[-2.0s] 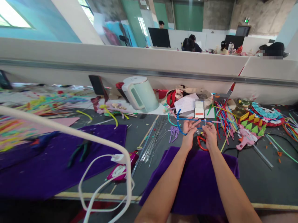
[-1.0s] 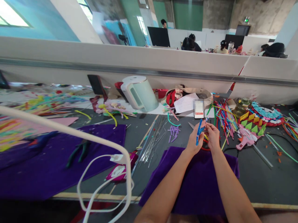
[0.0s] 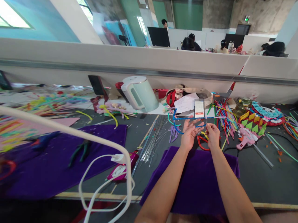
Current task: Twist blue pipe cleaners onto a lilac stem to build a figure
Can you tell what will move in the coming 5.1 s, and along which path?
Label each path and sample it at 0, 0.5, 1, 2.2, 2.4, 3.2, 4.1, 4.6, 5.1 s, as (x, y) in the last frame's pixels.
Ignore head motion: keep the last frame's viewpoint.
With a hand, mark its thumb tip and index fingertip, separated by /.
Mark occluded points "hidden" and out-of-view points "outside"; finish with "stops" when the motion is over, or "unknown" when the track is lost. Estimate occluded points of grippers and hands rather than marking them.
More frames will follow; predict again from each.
blue pipe cleaner figure with lilac stem: (193, 118) (199, 126) (203, 132) (198, 121) stops
left hand: (195, 126)/(192, 117) (202, 130)/(203, 121) (203, 133)/(203, 125) (182, 121)/(182, 123) (181, 121)/(182, 123) (181, 122)/(181, 124) (183, 121)/(184, 123) (187, 121)/(188, 123) (180, 120)/(181, 124)
right hand: (208, 124)/(208, 127) (207, 126)/(205, 127) (203, 129)/(202, 130) (206, 126)/(205, 127) (207, 127)/(205, 128) (205, 126)/(205, 129) (209, 124)/(209, 125) (209, 124)/(210, 126) (206, 126)/(206, 128)

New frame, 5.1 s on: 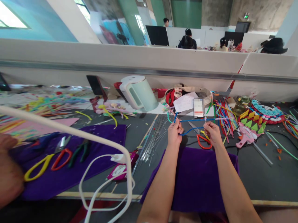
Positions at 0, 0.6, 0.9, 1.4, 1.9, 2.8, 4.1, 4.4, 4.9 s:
blue pipe cleaner figure with lilac stem: (197, 120) (196, 119) (197, 121) (196, 121) (203, 123) (202, 123) (205, 126) stops
left hand: (179, 119)/(180, 123) (178, 119)/(179, 122) (180, 120)/(182, 123) (178, 119)/(179, 121) (185, 121)/(185, 124) (182, 120)/(183, 123) (192, 124)/(191, 129) stops
right hand: (205, 125)/(205, 126) (205, 124)/(206, 126) (204, 125)/(204, 127) (206, 125)/(206, 126) (207, 129)/(207, 130) (205, 129)/(204, 129) (206, 131)/(205, 131) (208, 130)/(208, 131) (206, 133)/(204, 133)

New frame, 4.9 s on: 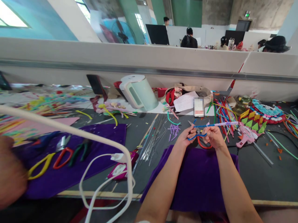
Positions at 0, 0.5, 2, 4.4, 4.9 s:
blue pipe cleaner figure with lilac stem: (206, 126) (205, 137) (198, 123) (189, 113) (191, 115)
left hand: (194, 125)/(192, 130) (188, 122)/(187, 126) (201, 128)/(197, 121) (192, 121)/(191, 119) (193, 122)/(192, 120)
right hand: (206, 133)/(205, 133) (208, 124)/(203, 128) (203, 124)/(203, 123) unknown

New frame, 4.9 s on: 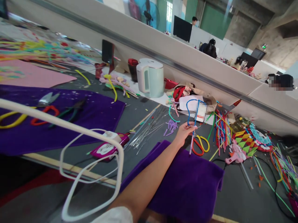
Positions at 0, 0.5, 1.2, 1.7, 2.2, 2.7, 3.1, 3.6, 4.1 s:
blue pipe cleaner figure with lilac stem: (196, 120) (195, 120) (196, 122) (196, 123) (199, 123) (202, 126) (206, 133) (194, 127) (172, 139)
long blue pipe cleaner: hidden hidden hidden (268, 126) (223, 152) (239, 157) (234, 159) (233, 145) (218, 137)
left hand: (196, 127)/(194, 125) (196, 127)/(195, 125) (196, 128)/(195, 125) (197, 129)/(195, 126) (197, 130)/(196, 127) (200, 133)/(199, 130) (203, 139)/(202, 135) (196, 129)/(197, 127) (195, 127)/(196, 124)

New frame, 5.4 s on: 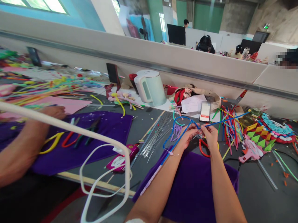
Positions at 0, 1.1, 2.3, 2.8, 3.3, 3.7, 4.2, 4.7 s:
blue pipe cleaner figure with lilac stem: (173, 147) (174, 148) (175, 148) (177, 152) (197, 153) (201, 160) (196, 166) (197, 165)
long blue pipe cleaner: (223, 121) (221, 121) (227, 130) (234, 136) (228, 122) (229, 117) (213, 112) (218, 112)
left hand: (198, 130)/(198, 125) (198, 130)/(197, 126) (198, 130)/(197, 127) (198, 128)/(199, 128) (207, 134)/(207, 127) (197, 125)/(204, 131) (198, 137)/(198, 142) (198, 136)/(197, 141)
right hand: (202, 126)/(202, 127) (203, 126)/(203, 126) (199, 128)/(199, 130) (200, 128)/(199, 129) (208, 127)/(208, 128) (207, 132)/(206, 133) (198, 137)/(198, 139) (198, 136)/(198, 139)

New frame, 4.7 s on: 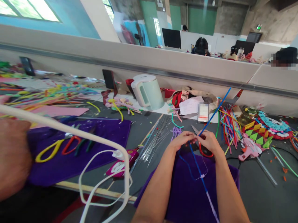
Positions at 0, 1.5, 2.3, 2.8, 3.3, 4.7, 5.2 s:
long blue pipe cleaner: (215, 112) (224, 120) (221, 113) (222, 111) (217, 109) (193, 110) (219, 107)
left hand: (197, 137)/(196, 141) (196, 135)/(196, 138) stops
right hand: (197, 137)/(197, 139) (197, 136)/(197, 136) (201, 130)/(201, 134) (199, 132)/(200, 134) (198, 131)/(203, 136) (197, 134)/(199, 139) (197, 131)/(200, 137)

